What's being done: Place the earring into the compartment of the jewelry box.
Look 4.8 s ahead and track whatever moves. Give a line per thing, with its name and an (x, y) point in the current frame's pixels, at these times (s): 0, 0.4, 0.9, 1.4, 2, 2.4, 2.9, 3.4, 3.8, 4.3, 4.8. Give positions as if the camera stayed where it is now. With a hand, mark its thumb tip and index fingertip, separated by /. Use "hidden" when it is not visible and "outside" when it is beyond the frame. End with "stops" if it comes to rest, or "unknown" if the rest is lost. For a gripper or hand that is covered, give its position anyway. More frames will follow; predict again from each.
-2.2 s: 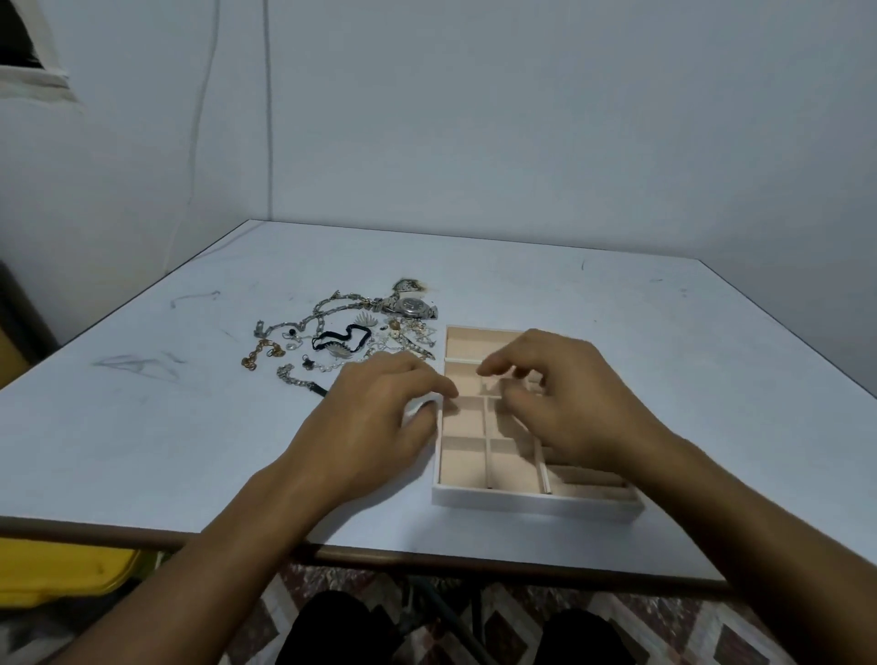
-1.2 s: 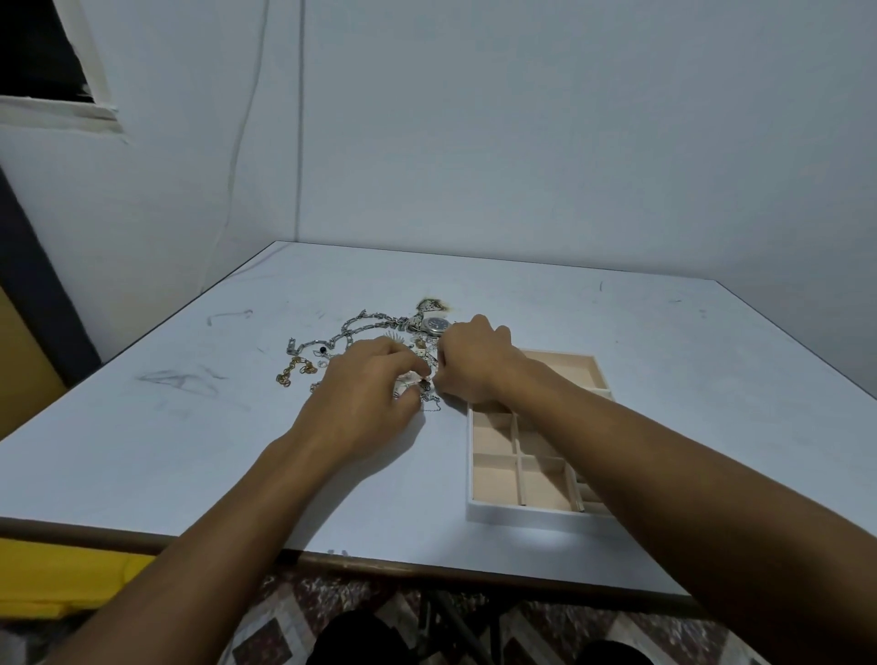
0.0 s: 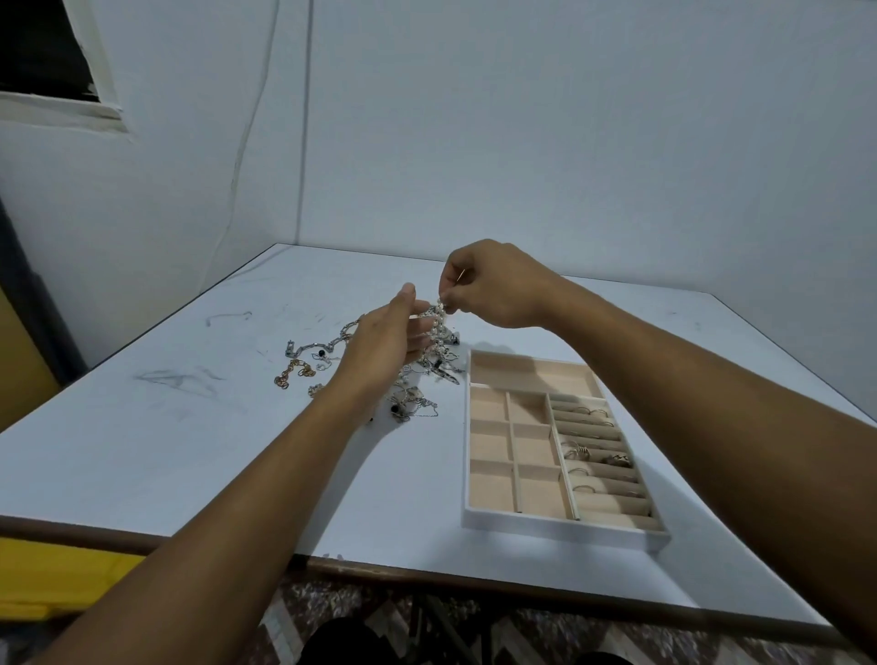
pearl bracelet with black clover: (443, 328) (453, 334) (476, 344) (517, 383) (536, 416) (539, 432) (534, 450) stops
silver wing earring: (370, 375) (370, 375) (370, 375) (370, 375) (370, 375) (370, 375) (370, 375) hidden hidden hidden (378, 348)
left hand: (404, 286)/(432, 307) (417, 295)/(454, 324) (445, 296)/(487, 345) (498, 321)/(538, 389) (531, 348)/(553, 414) (531, 366)/(543, 409) (517, 381)/(527, 408) (453, 378)/(472, 386) (338, 347)/(360, 364) (335, 327)/(350, 351) (332, 313)/(354, 329)
right hand: (446, 292)/(443, 299) (456, 282)/(454, 288) (487, 294)/(484, 298) (539, 337)/(535, 340) (554, 376)/(556, 379) (551, 392)/(552, 396) (547, 412)/(547, 410) (514, 405)/(516, 403) (421, 377)/(411, 377) (355, 369)/(359, 367) (394, 340)/(387, 345)

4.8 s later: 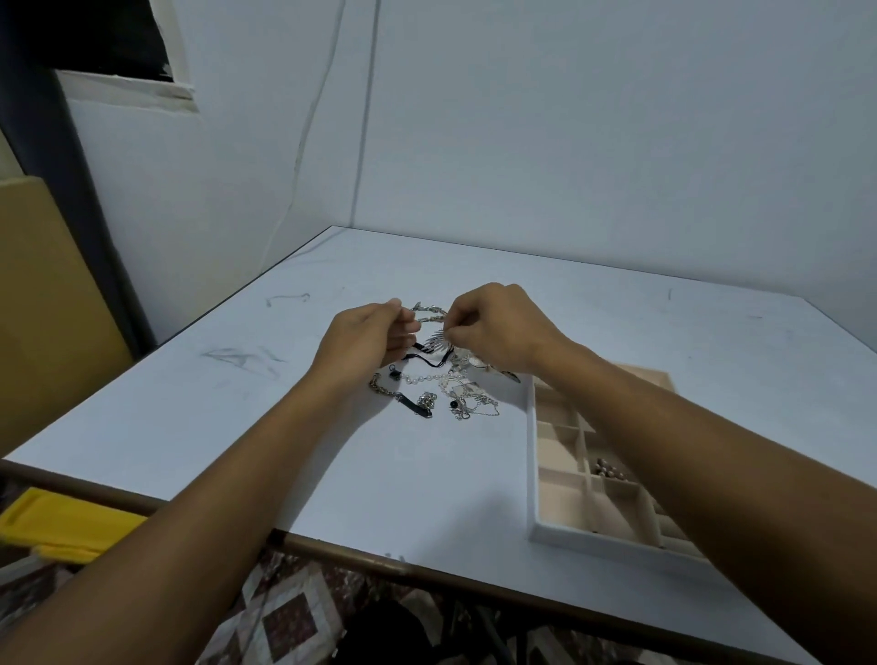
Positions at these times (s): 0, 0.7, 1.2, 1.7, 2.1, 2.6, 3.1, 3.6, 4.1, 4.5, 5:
silver wing earring: (437, 340) (511, 360) (589, 411) (600, 457) stops
silver wing earring: (450, 334) (450, 334) (450, 334) (450, 334) (450, 334) (447, 333) (443, 331) (440, 330) (447, 325) (468, 323) (536, 364)
left hand: (393, 301)/(414, 319) (497, 321)/(516, 345) (593, 368)/(604, 396) (580, 392)/(584, 410) (476, 371)/(487, 372) (436, 339)/(445, 331) (426, 328)/(432, 308) (418, 319)/(428, 301) (419, 313)/(431, 302) (449, 302)/(460, 306) (520, 333)/(536, 335)
right hand: (455, 333)/(446, 338) (530, 351)/(527, 356) (617, 405)/(621, 412) (632, 421)/(629, 431) (533, 360)/(521, 366) (459, 335)/(449, 336) (447, 330)/(443, 334) (446, 328)/(439, 325) (455, 316)/(450, 327) (465, 312)/(469, 322) (536, 350)/(532, 355)

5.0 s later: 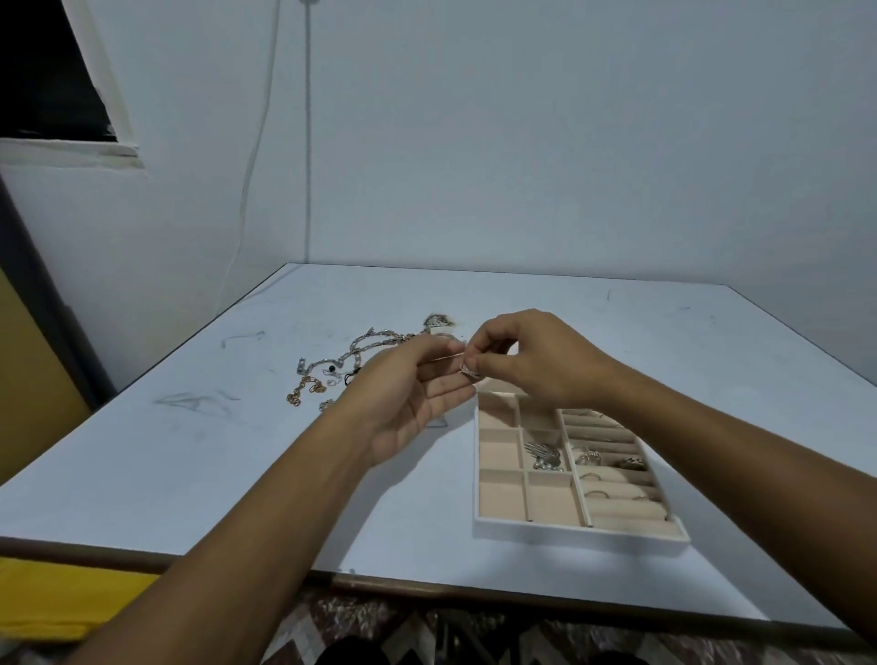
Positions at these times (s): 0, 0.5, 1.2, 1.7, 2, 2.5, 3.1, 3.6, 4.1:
silver wing earring: (470, 373) (539, 435) (545, 452) (545, 452) (545, 452) (545, 452) hidden hidden hidden
black band bracelet: (351, 377) (351, 377) (351, 377) (352, 377) (363, 380) (422, 348) (485, 413) (497, 418) (488, 418)
left hand: (451, 346)/(468, 346) (525, 390)/(534, 397) (478, 440)/(479, 412) (374, 415)/(383, 394) (347, 382)/(351, 366) (422, 392)/(424, 363) (481, 439)/(486, 420) (480, 440)/(486, 433) (479, 441)/(489, 424)
right hand: (468, 360)/(465, 365) (537, 423)/(537, 425) (449, 361)/(440, 349) (366, 382)/(368, 372) (379, 369)/(381, 374) (442, 339)/(445, 341) (493, 406)/(497, 412) (493, 389)/(482, 387) (496, 409)/(487, 416)

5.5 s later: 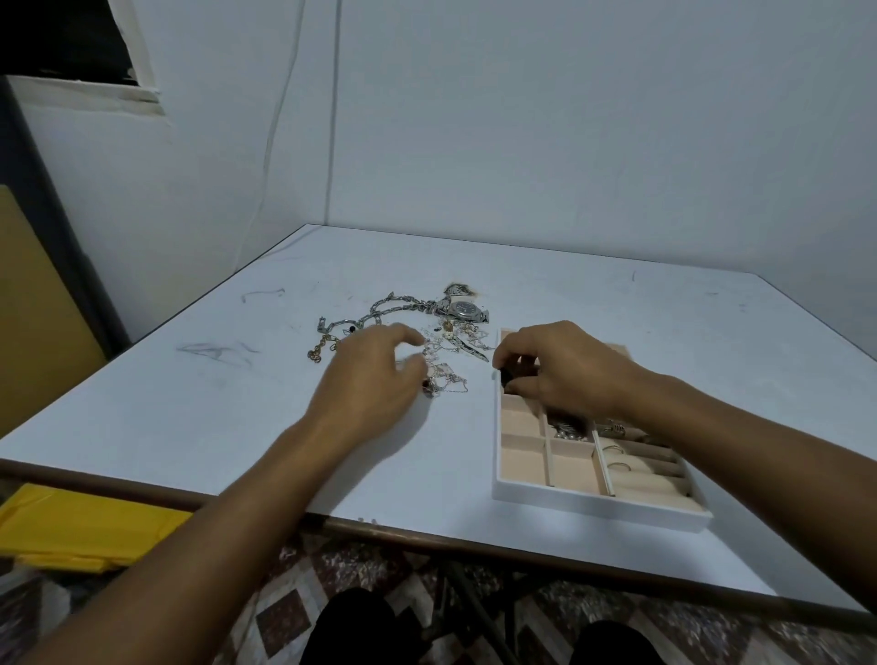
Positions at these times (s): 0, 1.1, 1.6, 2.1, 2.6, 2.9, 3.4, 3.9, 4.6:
thin hoop earring: hidden hidden hidden hidden hidden (430, 362) (432, 361) (427, 349) (409, 357)
left hand: (418, 350)/(423, 333) (417, 351)/(429, 347) (422, 362)/(437, 348) (430, 374)/(436, 365) (430, 367)/(426, 355) (427, 362)/(430, 351) (432, 365)/(424, 365) (422, 339)/(424, 340) (410, 343)/(413, 344)
right hand: (511, 384)/(494, 368) (478, 330)/(462, 333) (455, 349)/(460, 349) (461, 340)/(465, 349) (449, 343)/(447, 329) (448, 344)/(447, 329) (450, 340)/(448, 328) (452, 341)/(455, 326) (451, 343)/(452, 338)

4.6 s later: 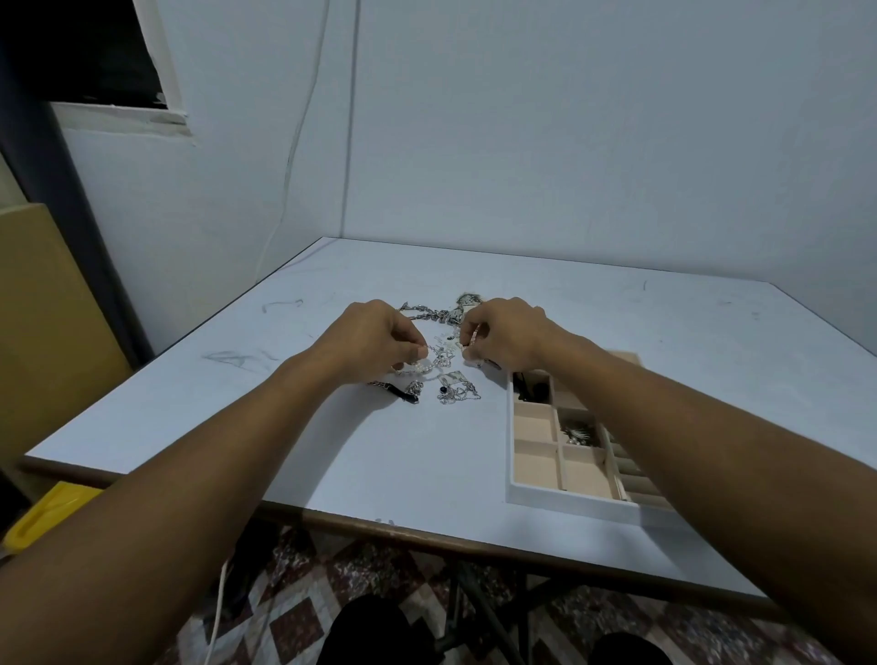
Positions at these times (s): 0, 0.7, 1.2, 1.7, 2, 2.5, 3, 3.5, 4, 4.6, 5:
thin hoop earring: (466, 352) (555, 374) (565, 396) (563, 399) (563, 399) (571, 400) stops
thin hoop earring: (423, 365) (479, 358) (519, 360) (521, 363) (526, 362) (549, 372) (568, 390) (584, 394) (575, 399) stops
left hand: (424, 351)/(427, 352) (476, 346)/(475, 350) (517, 353)/(514, 356) (517, 354)/(516, 359) (522, 351)/(522, 357) (547, 358)/(546, 363) (571, 375)/(571, 373) (578, 372)/(581, 367) (577, 361)/(574, 357) (424, 336)/(437, 334) (360, 341)/(375, 335)
right hand: (464, 352)/(464, 347) (550, 359)/(549, 362) (559, 380)/(558, 388) (562, 394)/(553, 393) (561, 393)/(555, 390) (594, 372)/(585, 371) (608, 371)/(599, 372) (609, 372)/(599, 373) (615, 374)/(606, 374) (490, 339)/(475, 334) (425, 369)/(414, 366)

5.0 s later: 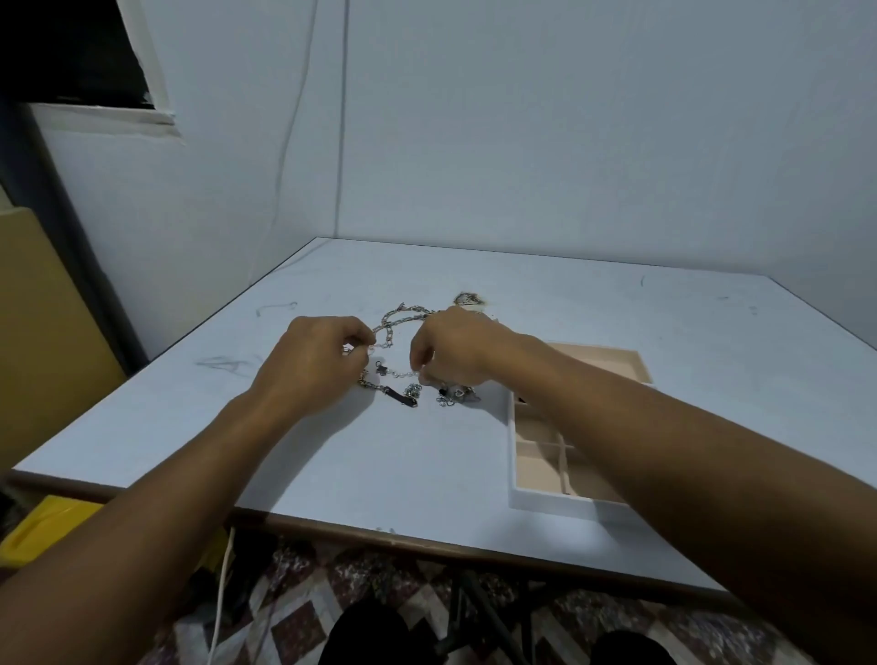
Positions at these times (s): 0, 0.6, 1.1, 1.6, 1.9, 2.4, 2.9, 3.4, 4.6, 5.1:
pearl bracelet with black clover: (403, 373) (409, 372) (413, 349) (438, 332) (466, 332) (519, 342) (575, 371) (591, 400) (581, 435) hidden
left hand: (358, 344)/(373, 337) (364, 343)/(382, 338) (386, 306)/(396, 306) (407, 276)/(446, 305) (427, 272)/(470, 307) (486, 274)/(532, 325) (549, 293)/(597, 361) (579, 310)/(608, 389) (355, 320)/(370, 355) (365, 336)/(361, 367)
right hand: (424, 371)/(413, 368) (424, 367)/(425, 369) (426, 333)/(425, 333) (439, 295)/(438, 296) (463, 287)/(460, 287) (521, 291)/(521, 293) (584, 322)/(584, 322) (605, 358)/(602, 358) (427, 382)/(427, 374) (420, 397)/(419, 398)

